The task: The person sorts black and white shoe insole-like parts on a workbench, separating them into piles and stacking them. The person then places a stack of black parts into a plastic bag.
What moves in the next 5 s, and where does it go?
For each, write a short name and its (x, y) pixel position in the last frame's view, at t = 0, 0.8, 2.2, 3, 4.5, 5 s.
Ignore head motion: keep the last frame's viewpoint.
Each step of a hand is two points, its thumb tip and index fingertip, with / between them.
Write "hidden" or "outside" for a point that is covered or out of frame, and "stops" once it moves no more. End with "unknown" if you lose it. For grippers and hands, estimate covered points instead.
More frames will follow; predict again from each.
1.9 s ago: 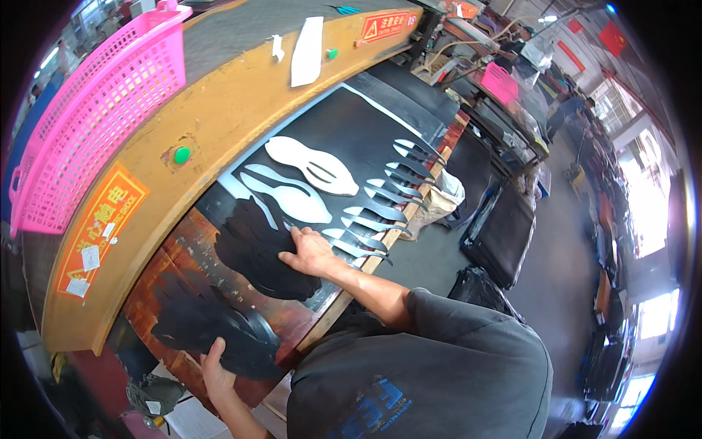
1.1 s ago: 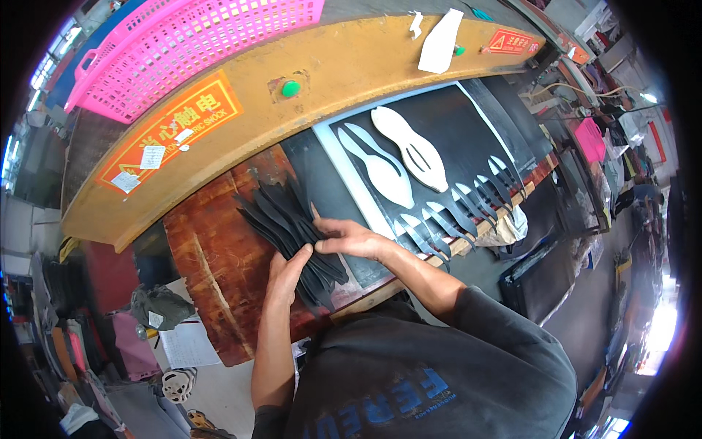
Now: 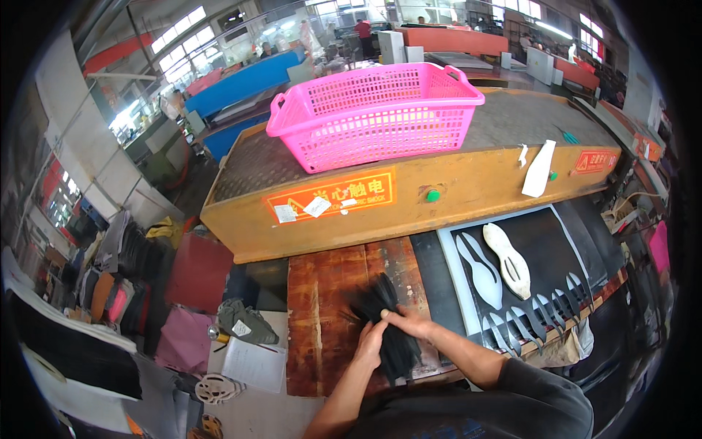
large stack of black insole parts: (386, 327) (417, 322) (363, 323) (383, 325) stops
left hand: (389, 318)/(389, 315) (401, 329)/(382, 323) (352, 355)/(334, 322) (386, 362)/(369, 346) (375, 356)/(368, 344) (373, 357)/(366, 344)
right hand: (384, 314)/(398, 308) (421, 317)/(414, 307) (389, 334)/(368, 310) (379, 342)/(378, 336) (385, 347)/(382, 338) (385, 348)/(383, 337)

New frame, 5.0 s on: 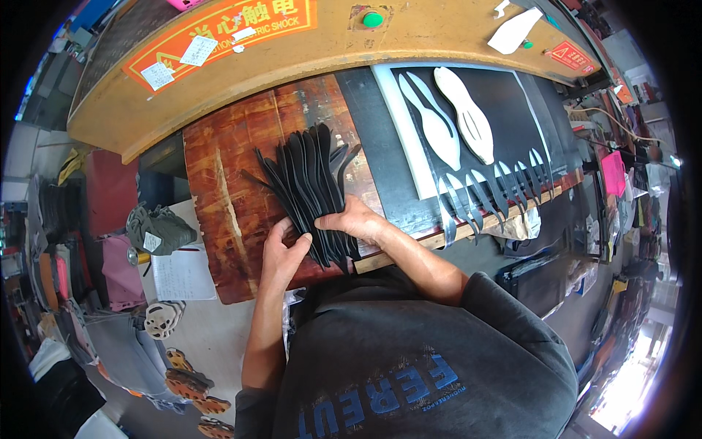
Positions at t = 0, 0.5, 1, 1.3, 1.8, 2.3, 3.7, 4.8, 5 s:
large stack of black insole parts: (313, 198) (312, 198) (313, 196) (314, 197) (310, 189) (274, 225) (262, 205) (273, 201) (273, 199)
small stack of black insole parts: hidden hidden hidden (269, 202) (241, 220) (387, 135) stops
left hand: (306, 235)/(294, 218) (302, 237)/(295, 217) (311, 235)/(292, 211) (302, 237)/(284, 210) (230, 218)/(211, 194) (392, 189)/(384, 161) (275, 233)/(238, 214) (298, 239)/(263, 221) (287, 230)/(267, 214)
right hand: (319, 223)/(313, 208) (319, 223)/(313, 207) (321, 223)/(314, 206) (321, 222)/(316, 204) (319, 225)/(336, 178) (302, 263)/(295, 225) (283, 209)/(282, 212) (276, 211)/(285, 186) (277, 208)/(286, 179)

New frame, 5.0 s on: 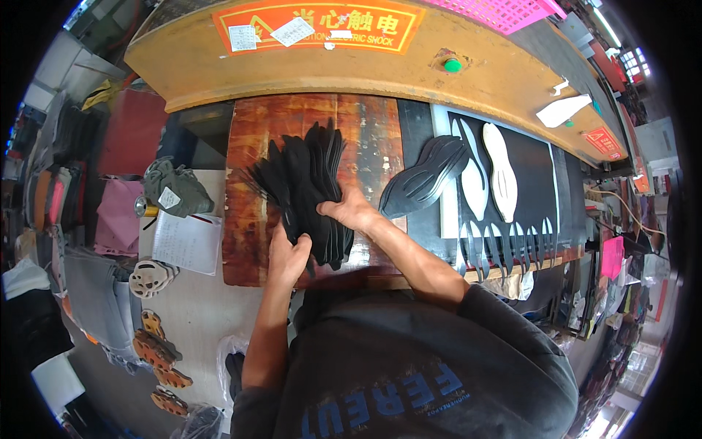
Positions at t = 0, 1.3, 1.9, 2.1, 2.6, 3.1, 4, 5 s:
large stack of black insole parts: (309, 198) (309, 207) (290, 166) (306, 202) (319, 220) (344, 219) (348, 220) (350, 223)
left hand: (316, 231)/(298, 209) (329, 219)/(312, 202) (324, 235)/(286, 197) (253, 252)/(261, 191) (300, 209)/(281, 197) (328, 206)/(329, 198) (336, 204)/(336, 195) (333, 218)/(333, 208)
right hand: (313, 207)/(325, 182) (289, 203)/(301, 204) (301, 221)/(294, 187) (329, 230)/(307, 167) (332, 206)/(347, 174) (335, 199)/(357, 166) (340, 214)/(363, 178) (346, 201)/(354, 174)

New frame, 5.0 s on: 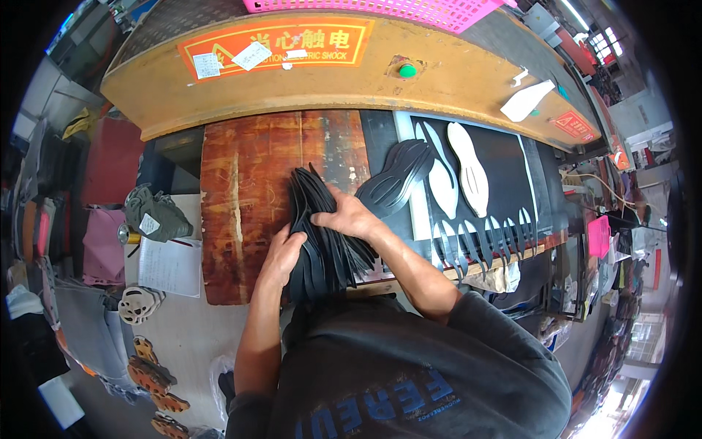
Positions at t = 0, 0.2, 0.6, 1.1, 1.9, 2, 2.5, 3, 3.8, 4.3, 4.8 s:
large stack of black insole parts: (322, 235) (323, 230) (327, 236) (328, 231) (320, 237) (320, 238) (320, 237) (319, 238) (312, 236) (316, 209) (326, 223)
left hand: (305, 231)/(305, 222) (296, 227)/(300, 223) (320, 220)/(302, 216) (326, 209)/(291, 203) (291, 222)/(295, 211) (285, 226)/(291, 216) (302, 214)/(295, 215) (292, 214)/(283, 214) (277, 220)/(282, 214) (293, 227)/(332, 209) (312, 223)/(345, 207)
right hand: (315, 214)/(322, 187) (330, 206)/(333, 188) (314, 202)/(329, 186) (323, 188)/(316, 191) (317, 191)/(314, 192) (314, 206)/(314, 189) (317, 199)/(312, 200) (320, 198)/(317, 198) (295, 221)/(309, 183) (292, 195)/(310, 140) (299, 212)/(315, 156)

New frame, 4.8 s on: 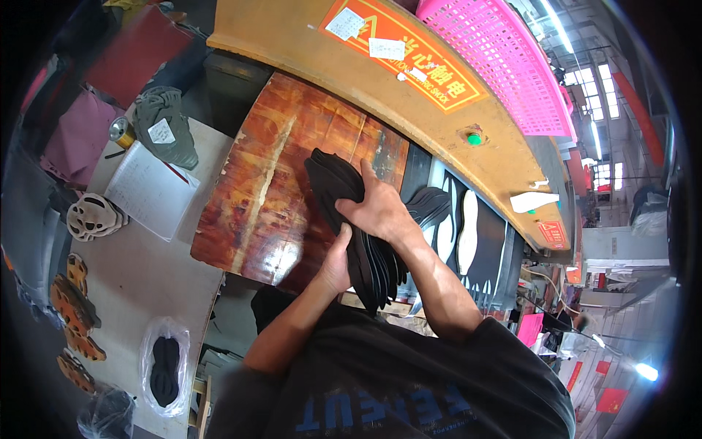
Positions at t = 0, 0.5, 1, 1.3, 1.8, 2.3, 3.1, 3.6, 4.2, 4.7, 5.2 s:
large stack of black insole parts: (353, 226) (358, 190) (290, 211) (304, 222) (301, 216) (305, 217) (279, 227) (302, 207) (303, 208) (301, 192) (371, 196)
left hand: (338, 219)/(370, 219) (352, 229)/(339, 198) (276, 232)/(270, 190) (286, 247)/(292, 192) (298, 237)/(304, 186) (297, 236)/(301, 185) (301, 171)/(282, 170) (305, 228)/(301, 182) (297, 232)/(300, 181) (297, 213)/(290, 170) (358, 213)/(361, 184)
right hand: (342, 206)/(373, 163) (380, 206)/(373, 165) (317, 224)/(320, 188) (329, 244)/(333, 191) (338, 191)/(338, 172) (339, 224)/(347, 201) (333, 258)/(327, 242) (321, 223)/(324, 210) (343, 198)/(355, 177) (365, 182)/(361, 170) (387, 169)/(392, 154)

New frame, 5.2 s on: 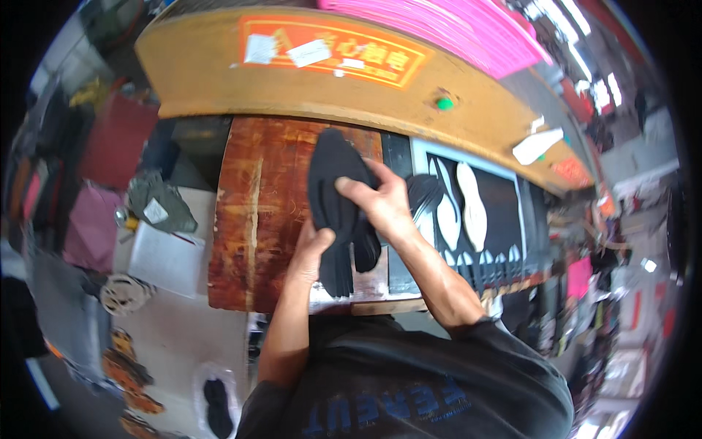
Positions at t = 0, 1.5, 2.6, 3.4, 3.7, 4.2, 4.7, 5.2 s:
large stack of black insole parts: (340, 211) (318, 241) (337, 250) (291, 267) (247, 286) (246, 371) (237, 390) (235, 398)
left hand: (328, 232)/(336, 200) (331, 247)/(306, 209) (326, 244)/(350, 237) (310, 297)/(262, 286) (233, 303)/(245, 282) (240, 352)/(260, 331) (236, 368)/(246, 354) (223, 379)/(229, 371)
right hand: (340, 182)/(349, 162) (324, 264)/(318, 210) (316, 232)/(327, 187) (312, 249)/(277, 251) (273, 330)/(264, 279) (259, 380)/(251, 357) (242, 393)/(235, 382) (242, 411)/(226, 397)

